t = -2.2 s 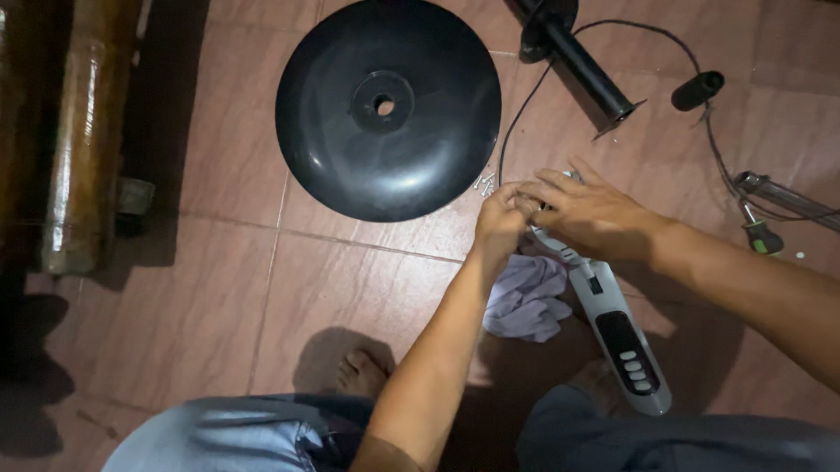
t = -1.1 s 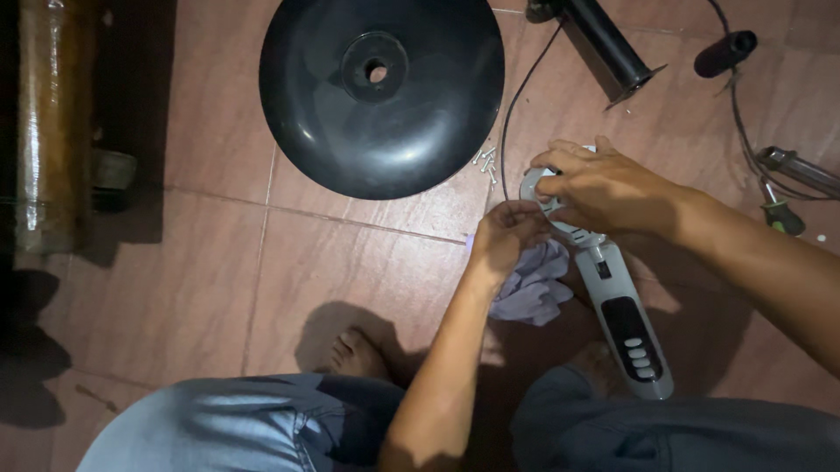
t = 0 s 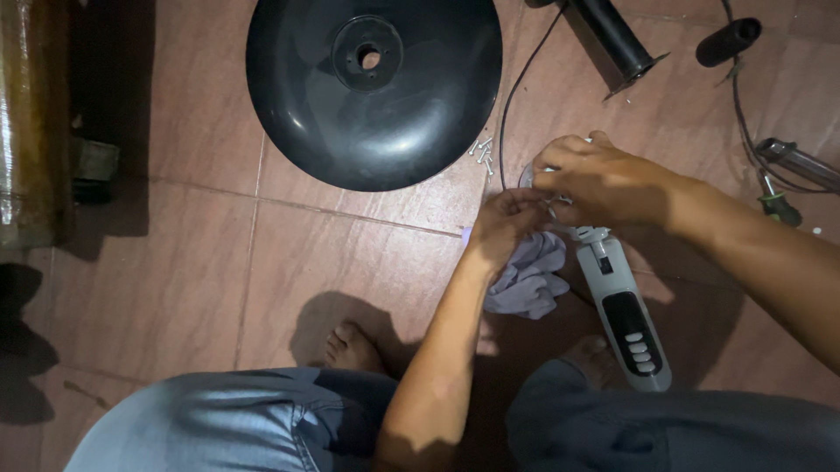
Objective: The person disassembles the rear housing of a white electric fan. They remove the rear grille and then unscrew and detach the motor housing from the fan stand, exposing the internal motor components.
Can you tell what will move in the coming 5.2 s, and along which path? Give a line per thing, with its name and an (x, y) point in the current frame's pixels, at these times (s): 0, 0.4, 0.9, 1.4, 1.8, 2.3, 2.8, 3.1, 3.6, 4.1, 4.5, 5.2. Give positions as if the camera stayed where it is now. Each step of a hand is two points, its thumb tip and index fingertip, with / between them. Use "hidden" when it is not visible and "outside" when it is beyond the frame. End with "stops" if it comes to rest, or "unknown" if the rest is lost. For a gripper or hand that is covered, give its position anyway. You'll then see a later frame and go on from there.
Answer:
white fan motor housing with control column: (596, 239) (594, 240) (593, 240) (610, 241) (612, 244) (611, 245) (611, 244) (612, 244) (603, 247) (608, 252) (607, 259) (606, 264)
left hand: (542, 210)/(550, 199) (539, 208)/(547, 201) (543, 214)/(549, 199) (571, 209)/(576, 195) (575, 210)/(577, 198) (575, 209)/(578, 197) (589, 221)/(568, 159) (606, 245)/(587, 150) (612, 222)/(586, 160) (609, 227)/(590, 166) stops
right hand: (555, 217)/(529, 191) (555, 213)/(520, 192) (557, 212)/(538, 196) (592, 211)/(573, 195) (601, 212)/(572, 192) (591, 208)/(571, 193) (592, 196)/(585, 182) (600, 170)/(598, 148) (630, 190)/(619, 165) (656, 200)/(625, 177) (660, 208)/(622, 193) (655, 215)/(609, 193)

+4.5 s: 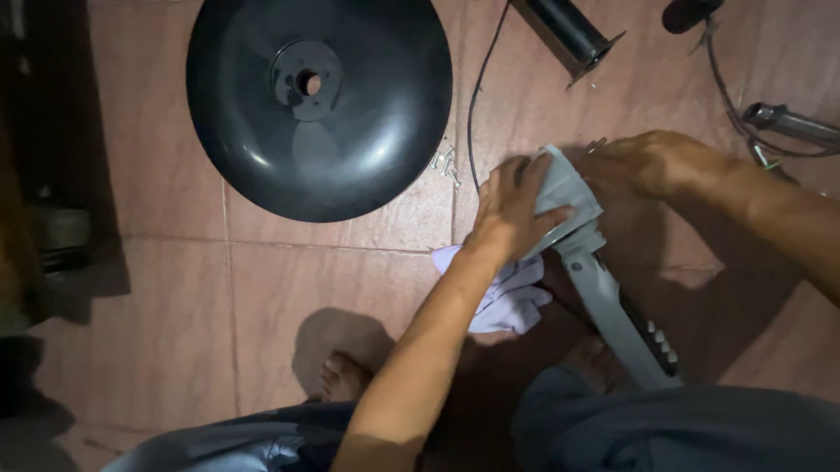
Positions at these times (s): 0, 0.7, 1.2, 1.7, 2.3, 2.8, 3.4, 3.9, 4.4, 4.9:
left hand: (568, 214)/(543, 153) (568, 219)/(543, 155) (570, 224)/(573, 184) (564, 221)/(568, 185) (546, 201)/(570, 176) (550, 190)/(568, 184) (551, 203)/(565, 192) (548, 194)/(557, 186) (542, 197)/(533, 151) (548, 196)/(538, 160)
right hand: (627, 179)/(585, 170) (624, 187)/(574, 171) (624, 178)/(579, 164) (615, 190)/(569, 174) (591, 190)/(570, 177) (606, 194)/(584, 186) (606, 200)/(589, 193) (592, 201)/(587, 200) (582, 202)/(565, 188) (596, 206)/(566, 187)

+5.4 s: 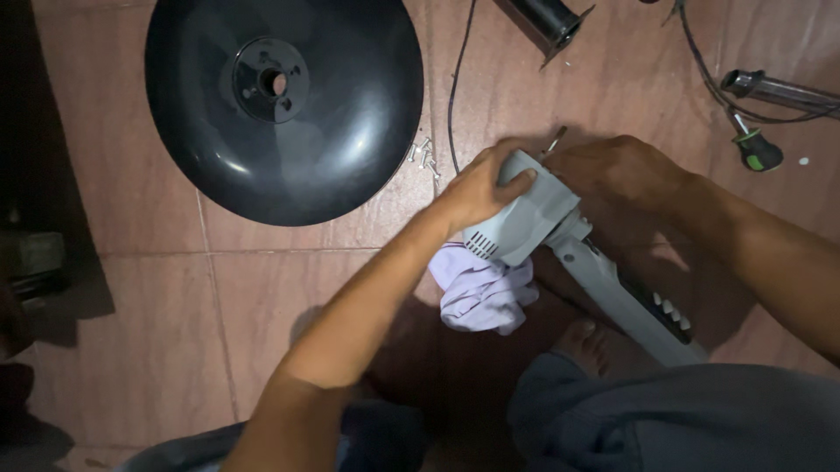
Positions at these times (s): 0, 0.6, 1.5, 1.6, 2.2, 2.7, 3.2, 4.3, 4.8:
left hand: (532, 178)/(526, 145) (520, 188)/(528, 183) (520, 189)/(530, 176) (519, 189)/(530, 175) (522, 184)/(526, 159) (534, 193)/(498, 150) (528, 184)/(492, 152) stops
right hand: (575, 192)/(544, 167) (572, 191)/(558, 184) (569, 197)/(547, 181) (570, 197)/(551, 179) (568, 197)/(532, 176) (568, 208)/(526, 169) (572, 206)/(536, 184) (559, 185)/(536, 169) (534, 194)/(524, 166)

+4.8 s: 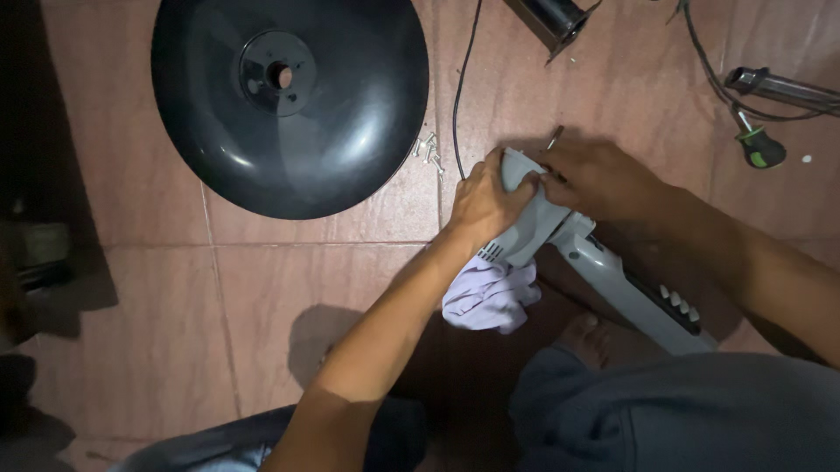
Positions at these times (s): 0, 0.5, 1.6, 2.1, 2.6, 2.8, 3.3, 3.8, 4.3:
white fan motor housing with control column: (568, 232) (568, 233) (571, 234) (572, 236) (574, 236) (574, 235) (567, 231) (591, 192) (590, 177)
left hand: (538, 182)/(495, 146) (538, 179)/(499, 146) (536, 182)/(501, 146) (540, 184)/(502, 146) (544, 180)/(507, 152) (544, 179)/(510, 155) (539, 169)/(511, 153) (513, 118)/(511, 95) (513, 97)/(510, 72)
right hand: (542, 186)/(532, 158) (543, 187)/(536, 153) (555, 173)/(545, 172) (560, 179)/(556, 178) (563, 186)/(557, 171) (560, 187)/(552, 168) (577, 196)/(566, 181) (567, 203)/(587, 121) (572, 181)/(587, 111)

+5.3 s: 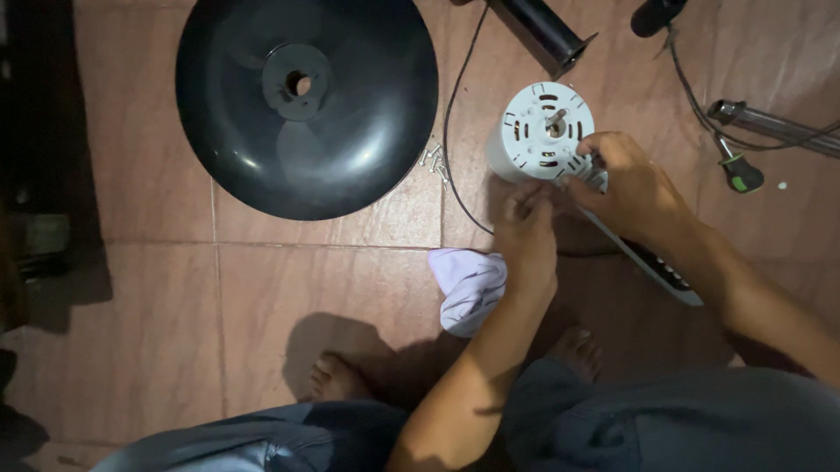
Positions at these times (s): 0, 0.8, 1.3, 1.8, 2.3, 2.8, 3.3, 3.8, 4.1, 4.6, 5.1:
white fan motor housing with control column: (589, 185) (575, 192) (572, 195) (573, 195) (571, 195) stops
left hand: (544, 196)/(541, 183) (555, 188)/(554, 181) (555, 192)/(559, 189) (561, 198)/(561, 193) (557, 197)/(558, 192) (555, 194)/(554, 191) stops
right hand: (567, 184)/(587, 146) (568, 174)/(568, 159) (584, 186)/(563, 168) (603, 178)/(564, 170) (584, 195)/(558, 182) (568, 199)/(552, 179) (557, 205)/(549, 180) stops

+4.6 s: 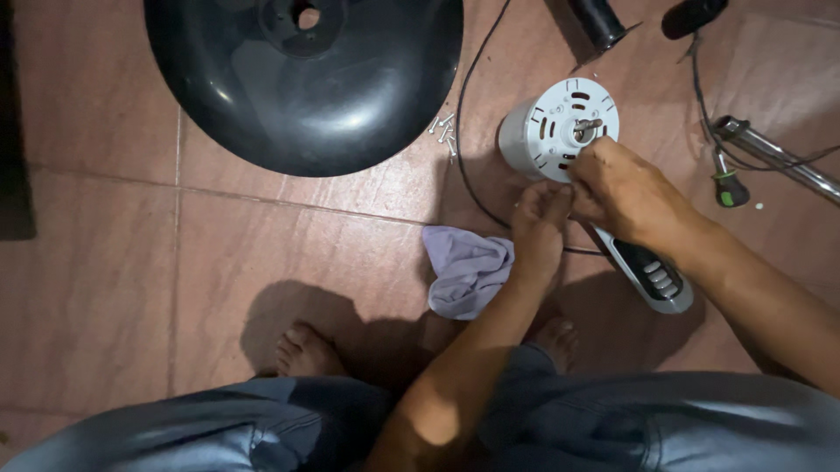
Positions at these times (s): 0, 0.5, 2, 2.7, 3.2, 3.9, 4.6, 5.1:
white fan motor housing with control column: (588, 197) (586, 196) (585, 195) (577, 205) (584, 205) (589, 209) (591, 220) (581, 223)
left hand: (566, 190)/(568, 185) (563, 191)/(566, 188) (572, 186)/(562, 189) (490, 153)/(487, 166) (552, 85)/(548, 94) (571, 134)/(585, 113) (557, 147)/(575, 132) (538, 161)/(548, 126)
right hand: (573, 201)/(575, 179) (576, 203)/(577, 176) (584, 171)/(596, 115) (592, 184)/(595, 164) (587, 186)/(595, 150) (595, 157)/(598, 133) (577, 158)/(566, 143) (561, 163)/(552, 155)

